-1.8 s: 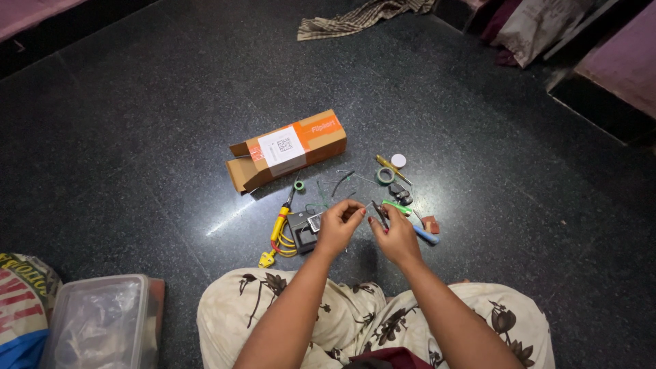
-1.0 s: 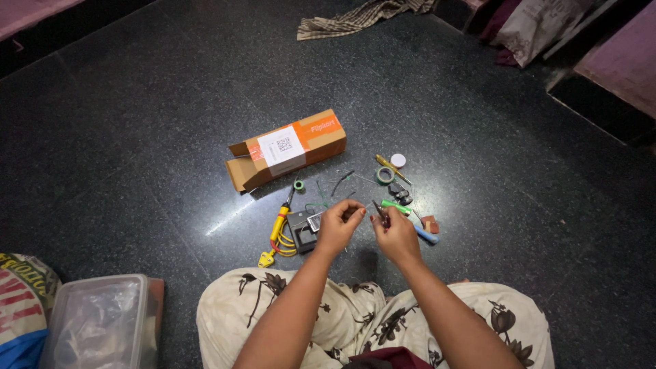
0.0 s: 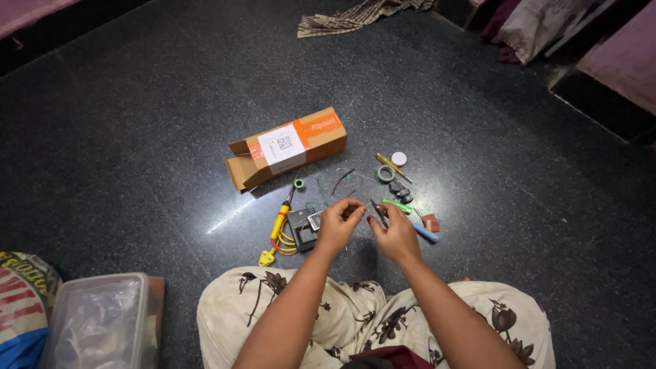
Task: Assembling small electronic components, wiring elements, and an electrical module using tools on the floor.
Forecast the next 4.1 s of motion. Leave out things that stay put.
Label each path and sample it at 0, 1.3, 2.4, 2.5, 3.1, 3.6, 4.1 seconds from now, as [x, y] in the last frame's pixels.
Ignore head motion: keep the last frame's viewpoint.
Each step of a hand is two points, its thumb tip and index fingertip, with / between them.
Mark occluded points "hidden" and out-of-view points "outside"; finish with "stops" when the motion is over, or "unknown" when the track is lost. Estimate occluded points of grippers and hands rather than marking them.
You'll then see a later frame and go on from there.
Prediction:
red-handled wire cutters: [381, 214] [395, 235] [382, 247] stops
short thin wire: [364, 207] hidden [363, 225] [363, 225] [363, 225] [363, 225] hidden
green cylindrical battery: [397, 205] [397, 205] [397, 205] [396, 205] [383, 206] stops
small grey motor with pulley: [405, 196] [405, 196] [405, 196] [405, 196] [405, 193] [407, 193] [377, 194]
left hand: [363, 209]/[362, 208] [340, 203]/[346, 202] [341, 201]/[347, 200] [343, 201]/[348, 205] [344, 198]/[346, 200] [348, 201]/[350, 201] [362, 205]/[366, 199]
right hand: [371, 219]/[383, 204] [379, 249]/[385, 227] [412, 222]/[410, 218] [413, 213]/[412, 208] [401, 203]/[412, 182] [407, 190]/[414, 184] [383, 201]/[384, 183]

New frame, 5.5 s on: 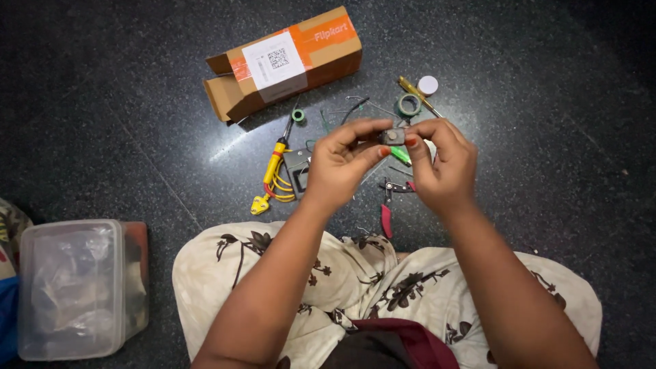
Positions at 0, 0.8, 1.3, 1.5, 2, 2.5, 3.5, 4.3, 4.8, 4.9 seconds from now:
small grey motor with pulley: [395, 136] [398, 142] [395, 140] [394, 140] [395, 144] [395, 144] [395, 143] [375, 137] stops
left hand: [383, 151]/[386, 125] [391, 157]/[391, 131] [391, 156]/[388, 131] [390, 155]/[387, 130] [389, 157]/[389, 132] [389, 158]/[390, 132] [387, 156]/[388, 130] [363, 142]/[364, 125] [379, 152]/[377, 129] [378, 150]/[376, 127]
right hand: [409, 133]/[413, 134] [416, 142]/[407, 147] [406, 147]/[409, 137] [406, 147]/[409, 137] [408, 147]/[408, 139] [408, 147]/[407, 142] [408, 148]/[404, 144] [393, 139]/[392, 132] stops

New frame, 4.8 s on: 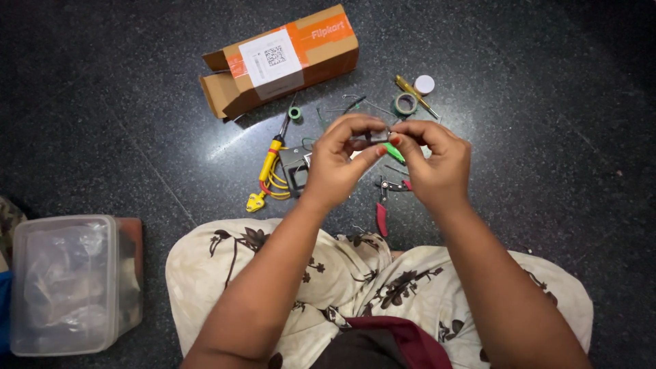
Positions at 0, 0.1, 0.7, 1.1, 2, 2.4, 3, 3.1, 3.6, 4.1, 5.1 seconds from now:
small grey motor with pulley: [378, 136] [379, 136] [381, 132] [384, 131] [383, 131] [374, 131] [367, 166] [367, 167] [365, 175] hidden hidden
small grey motor with black end: hidden hidden hidden hidden hidden [401, 127] [400, 129] [402, 134] [414, 142] [382, 131] [402, 122]
small black component: hidden hidden hidden hidden hidden [401, 137] [401, 137] [402, 142] [405, 148] [371, 141] [373, 172]
left hand: [382, 150]/[380, 127] [381, 148]/[380, 125] [367, 135]/[375, 123] [379, 147]/[379, 121] [379, 147]/[379, 121] [375, 141]/[370, 124] [372, 173]/[364, 159] [372, 174]/[364, 159] [362, 184]/[367, 171] [384, 147]/[371, 130] [367, 166]/[368, 156]
right hand: [396, 135]/[398, 129] [396, 136]/[398, 130] [398, 133]/[398, 127] [402, 131]/[402, 126] [401, 132]/[403, 126] [430, 108]/[428, 109] [399, 149]/[400, 122] [399, 149]/[403, 133] [403, 148]/[412, 133] [387, 138]/[387, 123] [412, 111]/[404, 123]

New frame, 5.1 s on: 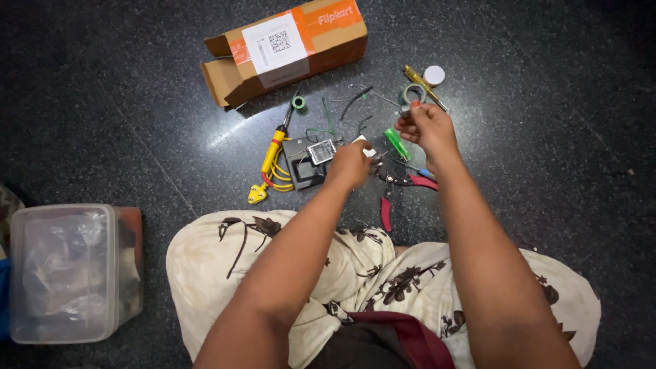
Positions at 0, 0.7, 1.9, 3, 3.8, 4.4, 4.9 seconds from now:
small grey motor with black end: [406, 112] [388, 120] [397, 121] [399, 125] [397, 118] [395, 116] [400, 112]
left hand: [369, 157]/[369, 147] [392, 136]/[396, 102] [394, 135]/[397, 111] [397, 138]/[401, 118] [394, 132]/[399, 105] [405, 122]/[395, 99] [401, 132]/[397, 118]
right hand: [416, 102]/[407, 113] [411, 120]/[404, 112] [414, 127]/[413, 119] [414, 127]/[415, 127] [416, 127]/[414, 124] [419, 125]/[417, 123] [419, 122]/[418, 119]

